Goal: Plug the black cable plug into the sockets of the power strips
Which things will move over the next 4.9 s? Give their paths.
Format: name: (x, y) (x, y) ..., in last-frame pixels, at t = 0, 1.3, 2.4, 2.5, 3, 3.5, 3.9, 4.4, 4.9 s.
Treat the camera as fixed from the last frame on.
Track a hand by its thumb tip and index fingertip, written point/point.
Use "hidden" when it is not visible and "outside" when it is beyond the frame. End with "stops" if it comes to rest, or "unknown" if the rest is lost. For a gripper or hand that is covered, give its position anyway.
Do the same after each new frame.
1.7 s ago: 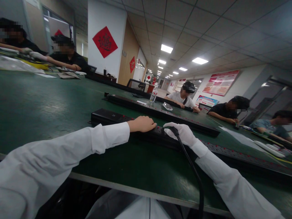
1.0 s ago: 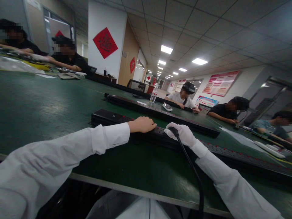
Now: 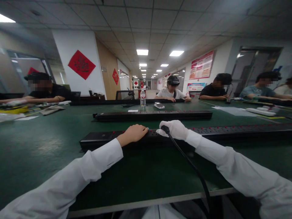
black cable plug: (165, 129) (165, 130) (156, 130) (156, 130) (156, 122) (154, 122) (154, 128) stops
right hand: (158, 131)/(163, 129) (159, 132)/(163, 129) (151, 127)/(154, 126) (149, 131)/(153, 128) (151, 119)/(155, 118) (149, 121)/(155, 120) (149, 129)/(154, 128) (149, 127)/(153, 125) (146, 128)/(152, 126)

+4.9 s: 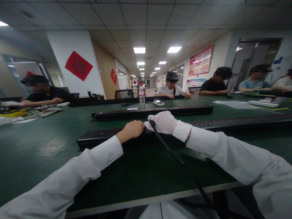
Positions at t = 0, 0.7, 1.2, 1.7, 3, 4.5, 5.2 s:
black cable plug: (152, 123) (153, 125) (154, 127) (154, 127) (166, 125) stops
long black power strip: (194, 126) (194, 126) (193, 127) (193, 126) (202, 127) (204, 127) (204, 126)
right hand: (146, 124)/(152, 122) (148, 124)/(152, 122) (148, 126)/(154, 124) (148, 129)/(154, 124) (159, 126)/(164, 126) (159, 126)/(164, 123) (159, 125)/(163, 123)

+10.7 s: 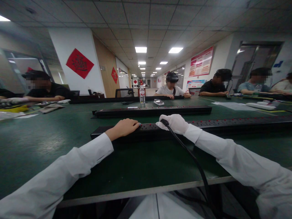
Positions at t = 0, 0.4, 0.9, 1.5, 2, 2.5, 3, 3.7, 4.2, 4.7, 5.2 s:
black cable plug: (165, 122) (165, 122) (165, 122) (165, 123) (165, 123) (165, 123) (165, 123) (165, 123) (164, 122) (160, 109) (154, 118)
right hand: (158, 124)/(162, 121) (158, 124)/(162, 121) (158, 124)/(162, 121) (158, 124)/(162, 121) (158, 124)/(162, 121) (158, 124)/(162, 122) (158, 124)/(162, 121) (158, 124)/(162, 121) (158, 121)/(162, 120) (151, 110)/(155, 108) (147, 117)/(152, 115)

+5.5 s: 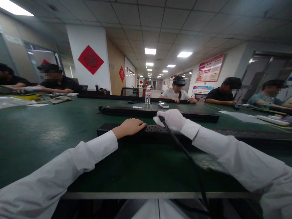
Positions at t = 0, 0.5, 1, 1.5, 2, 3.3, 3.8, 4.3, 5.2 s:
black cable plug: (162, 119) (160, 118) (160, 125) stops
right hand: (156, 117)/(160, 116) (154, 116)/(160, 115) (154, 124)/(160, 123) (154, 127)/(160, 124) (154, 128)/(156, 125) stops

